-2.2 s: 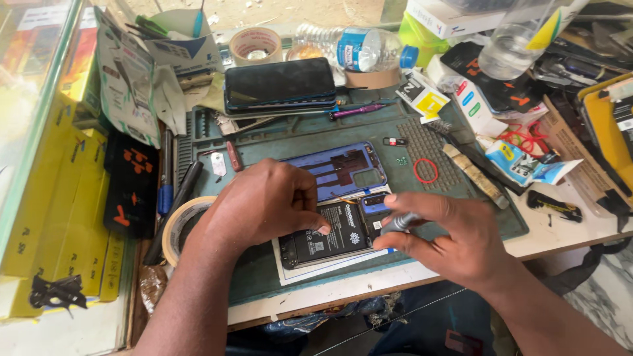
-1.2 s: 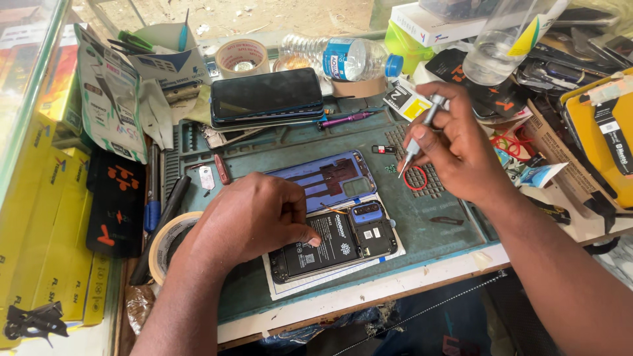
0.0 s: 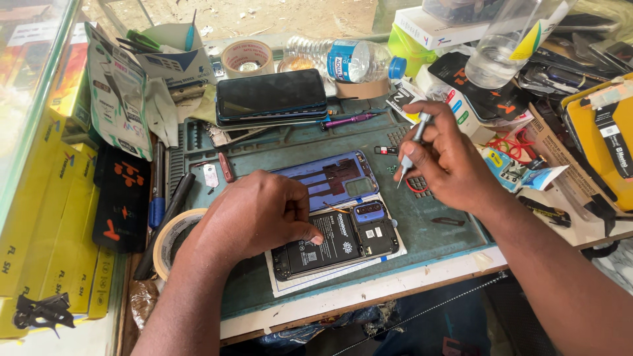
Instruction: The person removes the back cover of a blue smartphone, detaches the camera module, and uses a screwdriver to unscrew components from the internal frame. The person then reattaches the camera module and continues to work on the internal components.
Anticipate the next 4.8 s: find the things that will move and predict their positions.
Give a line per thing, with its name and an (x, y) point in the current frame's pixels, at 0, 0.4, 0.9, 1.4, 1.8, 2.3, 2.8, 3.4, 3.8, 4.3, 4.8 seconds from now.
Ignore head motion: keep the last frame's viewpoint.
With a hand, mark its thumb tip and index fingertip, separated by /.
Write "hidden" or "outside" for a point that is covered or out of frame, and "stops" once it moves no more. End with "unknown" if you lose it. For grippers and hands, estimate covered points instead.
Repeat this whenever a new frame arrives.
silver precision screwdriver: (413, 147) (424, 144) (418, 148) (412, 149) (368, 156) (365, 163) (370, 173) (379, 193) (376, 197) (373, 202) (373, 202)
left hand: (319, 244)/(292, 223) (319, 244)/(295, 221) (322, 244)/(295, 221) (323, 238)/(307, 213) (334, 232)/(335, 200) (325, 220)/(324, 209) (325, 217)/(329, 205) (321, 243)/(311, 215) stops
right hand: (408, 149)/(409, 111) (417, 142)/(423, 102) (406, 153)/(410, 114) (404, 152)/(413, 109) (361, 162)/(369, 119) (358, 173)/(368, 130) (359, 191)/(375, 146) (369, 212)/(370, 171) (365, 216)/(363, 175) (361, 228)/(354, 173) (361, 227)/(351, 178)

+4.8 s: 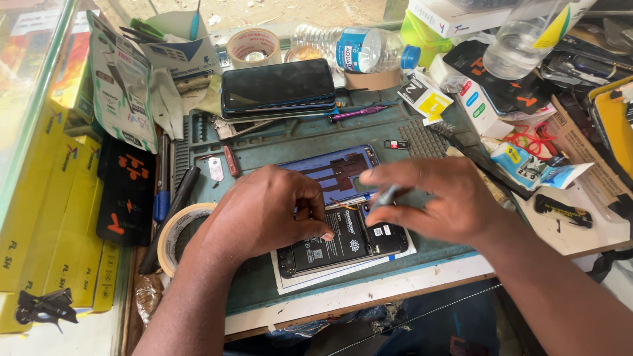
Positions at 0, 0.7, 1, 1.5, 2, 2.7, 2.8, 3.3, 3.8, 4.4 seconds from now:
silver precision screwdriver: (383, 199) (381, 201) (386, 193) (425, 144) (428, 146) (393, 175) (391, 176) (389, 178) (386, 181) (385, 182)
left hand: (328, 240)/(316, 216) (328, 240)/(316, 216) (328, 239)/(317, 217) (327, 238)/(317, 217) (331, 240)/(319, 217) (341, 214)/(333, 194) (338, 213)/(333, 194) (332, 210)/(336, 198) stops
right hand: (370, 225)/(360, 174) (376, 222)/(360, 179) (380, 213)/(368, 172) (415, 156)/(412, 110) (418, 153)/(422, 107) (396, 184)/(419, 153) (394, 186)/(417, 155) (390, 191)/(410, 159) (384, 197)/(393, 163) (386, 197)/(390, 163)

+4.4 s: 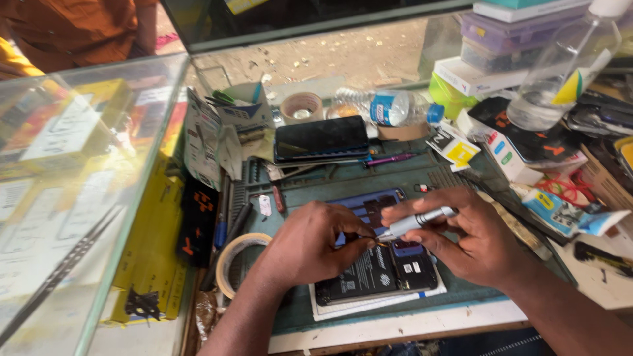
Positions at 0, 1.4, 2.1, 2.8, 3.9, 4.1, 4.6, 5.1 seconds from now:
silver precision screwdriver: (413, 222) (450, 222) (441, 225) (447, 218) (484, 183) (471, 183) (469, 187) (432, 231)
left hand: (366, 248)/(370, 240) (376, 275)/(369, 254) (371, 274)/(366, 256) (370, 273)/(368, 255) (372, 274)/(364, 255) (370, 273)/(364, 257) (372, 274)/(364, 257) (382, 264)/(379, 241)
right hand: (415, 236)/(417, 206) (441, 235)/(439, 194) (443, 239)/(434, 195) (442, 238)/(437, 191) (471, 195)/(491, 150) (460, 193)/(474, 149) (458, 199)/(471, 158) (431, 245)/(458, 218)

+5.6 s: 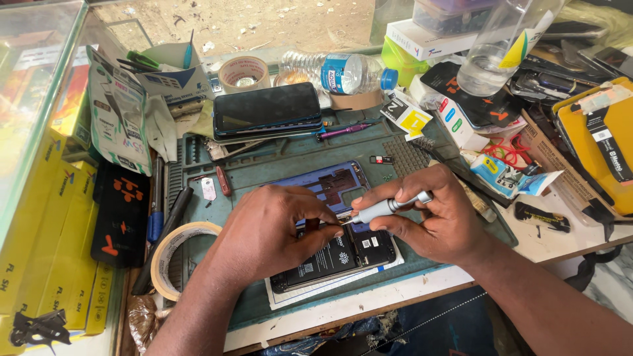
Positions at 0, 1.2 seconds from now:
right hand: (380, 227)/(403, 198) (382, 216)/(380, 174)

